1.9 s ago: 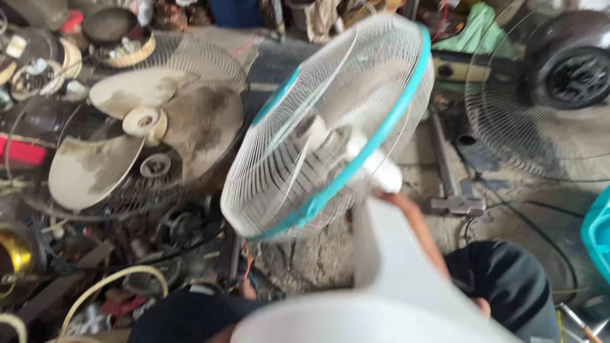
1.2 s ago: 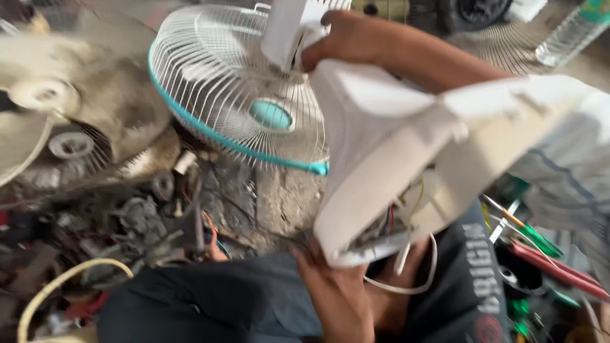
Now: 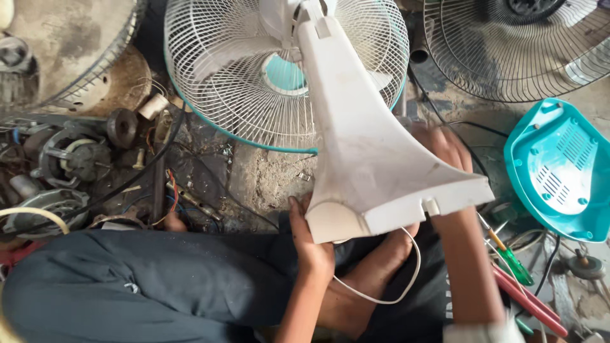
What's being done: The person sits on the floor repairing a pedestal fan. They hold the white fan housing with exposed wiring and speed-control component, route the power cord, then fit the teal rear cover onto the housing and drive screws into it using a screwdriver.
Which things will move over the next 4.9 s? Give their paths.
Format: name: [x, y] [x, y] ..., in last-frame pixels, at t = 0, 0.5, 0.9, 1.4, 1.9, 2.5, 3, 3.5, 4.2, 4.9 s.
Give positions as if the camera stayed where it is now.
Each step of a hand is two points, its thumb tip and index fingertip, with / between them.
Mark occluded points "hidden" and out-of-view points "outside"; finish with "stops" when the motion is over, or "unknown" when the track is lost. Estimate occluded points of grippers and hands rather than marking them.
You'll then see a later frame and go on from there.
white fan with teal-rimmed grille: [334, 100] [322, 94] [321, 91] [320, 94] [327, 97] stops
white power cord: [398, 298] [381, 301] [373, 301] stops
left hand: [290, 203]/[320, 188] [283, 193]/[310, 177] [278, 185]/[306, 179] [278, 188]/[304, 174] [281, 188]/[307, 172] [279, 187]/[307, 175] [280, 186]/[305, 176] [278, 184]/[304, 176] [277, 186]/[305, 173] [280, 186]/[310, 177]
right hand: [397, 148]/[407, 118] [420, 174]/[395, 156] [405, 182]/[381, 167] [406, 181]/[384, 165] [408, 179]/[390, 164] [408, 179]/[390, 163] [410, 179]/[391, 161] [409, 179]/[388, 162] [410, 179]/[387, 162] [410, 178]/[393, 160]

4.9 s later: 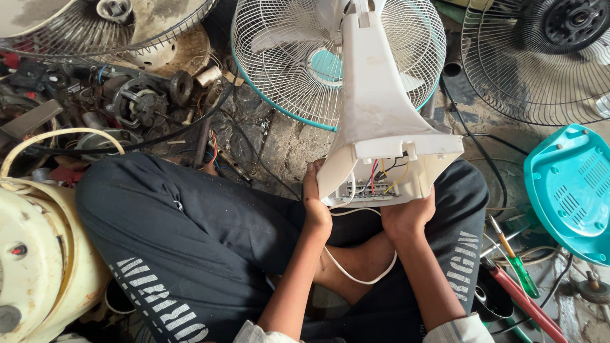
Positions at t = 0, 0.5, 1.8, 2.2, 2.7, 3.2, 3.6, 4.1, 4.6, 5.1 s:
white fan with teal-rimmed grille: [364, 88] [365, 90] [361, 89] [359, 89] [362, 88] [361, 87] [359, 87] [352, 72] [356, 64] [365, 67]
yellow-handled screwdriver: [486, 234] [486, 234] [486, 234] [486, 234] [486, 234] [486, 234] [486, 234] [486, 234] [505, 271] [525, 310]
white power cord: [374, 282] [373, 283] [374, 281] [372, 279] [373, 280] [373, 280] [372, 280] [381, 276] [385, 277] [398, 278]
left hand: [306, 161]/[334, 158] [306, 160]/[333, 156] [307, 159]/[334, 155] [306, 161]/[330, 155] [307, 161]/[332, 155] [307, 159]/[331, 156] [306, 159]/[332, 153] [314, 169]/[333, 162] [329, 189]/[333, 170] [374, 207]/[349, 167]
right hand: [426, 176]/[412, 158] [425, 176]/[410, 160] [426, 177]/[409, 160] [426, 177]/[410, 159] [425, 175]/[407, 158] [425, 175]/[408, 158] [425, 174]/[408, 159] [497, 228]/[511, 235] [483, 224]/[497, 215] [508, 311]/[522, 276]

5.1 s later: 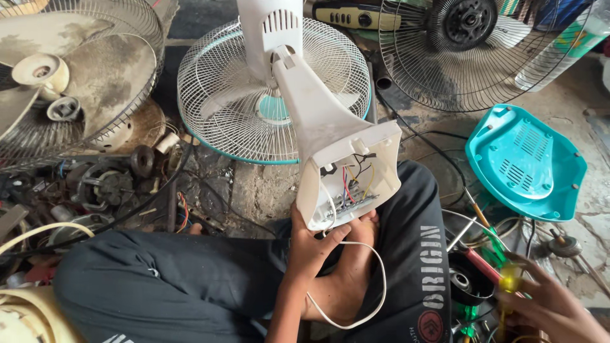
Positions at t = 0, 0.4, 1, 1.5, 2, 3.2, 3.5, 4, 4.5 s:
yellow-handled screwdriver: [508, 286] [472, 274] [393, 239] [397, 229] [395, 229] [395, 229] [396, 229] [445, 247] [415, 161]
left hand: [344, 227]/[314, 196] [306, 225]/[310, 201] [289, 213]/[319, 197] [290, 209]/[324, 194] [289, 208]/[324, 192] [288, 205]/[324, 189] [288, 205]/[324, 189] [287, 203]/[312, 183] [290, 202]/[317, 183]
right hand: [499, 290]/[503, 253] [483, 264]/[486, 260] [397, 256]/[399, 239] [398, 239]/[399, 227] [397, 239]/[398, 226] [393, 233]/[399, 229] [393, 233]/[400, 230] [419, 235]/[420, 234] [399, 165]/[377, 161]

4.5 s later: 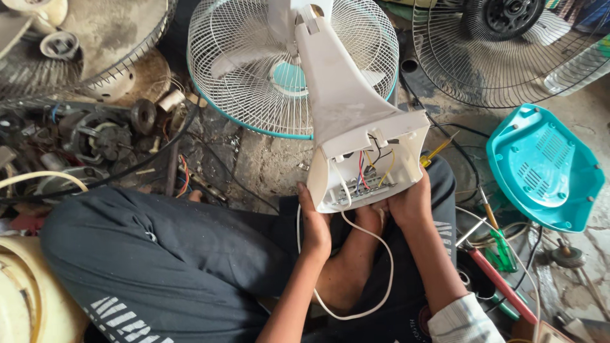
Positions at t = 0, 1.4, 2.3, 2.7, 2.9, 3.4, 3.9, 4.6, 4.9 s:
yellow-handled screwdriver: [435, 152] [432, 150] [430, 151] [427, 151] [427, 149] [426, 148] [421, 141] stops

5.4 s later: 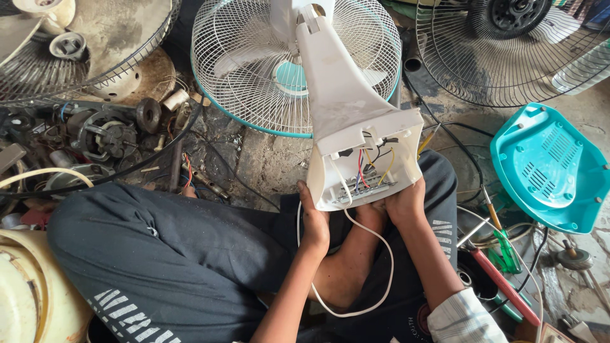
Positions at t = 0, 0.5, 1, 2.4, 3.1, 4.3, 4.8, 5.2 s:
white fan with teal-rimmed grille: [326, 91] [324, 91] [322, 86] [314, 83] [317, 79] [325, 74] stops
yellow-handled screwdriver: [426, 142] [423, 141] [423, 143] [486, 269] stops
white power cord: [392, 272] [392, 274] [388, 271] [333, 220] [296, 213] [345, 234] [325, 191] [339, 175]
left hand: [296, 178]/[324, 162] [295, 178]/[325, 162] [294, 176]/[323, 159] [301, 163]/[311, 156] [307, 216]/[317, 203] [332, 205]/[318, 172] [327, 197]/[316, 172] [341, 168]/[343, 157]
right hand: [408, 154]/[394, 144] [406, 154]/[391, 145] [403, 155]/[388, 147] [348, 236]/[354, 212] [327, 270]/[322, 246] [352, 239]/[341, 232] [337, 206]/[322, 198] [343, 201]/[340, 188]

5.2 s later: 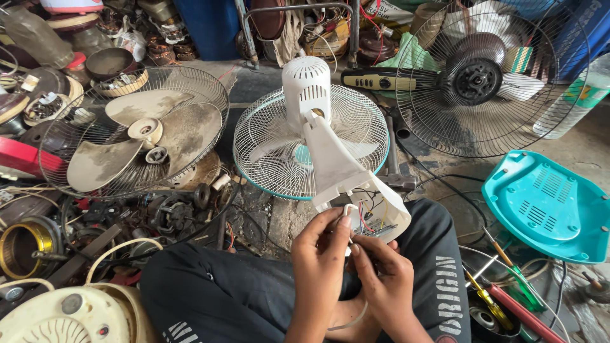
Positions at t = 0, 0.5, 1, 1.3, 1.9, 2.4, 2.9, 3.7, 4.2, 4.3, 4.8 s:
white power cord: [349, 229] [349, 206] [340, 205] [343, 200] [397, 225] [373, 223] [421, 221] [346, 204] [363, 175] [359, 175] [339, 167]
left hand: [347, 221]/[349, 213] [347, 213]/[347, 200] [335, 213]/[318, 218] [330, 204]/[313, 192] [338, 202]/[324, 189] [344, 197]/[328, 189] [365, 193]/[340, 186] [362, 189]/[343, 185] [377, 189]/[348, 183] [375, 187]/[348, 185] [362, 177]/[354, 175]
right hand: [356, 251]/[353, 241] [353, 238]/[352, 227] [342, 221]/[346, 214] [339, 211]/[342, 207] [377, 218]/[383, 215] [359, 211]/[364, 212] [422, 178]/[407, 190] [356, 217]/[356, 207] [351, 159]/[349, 154] [346, 161]/[345, 154] [326, 219]/[323, 189]

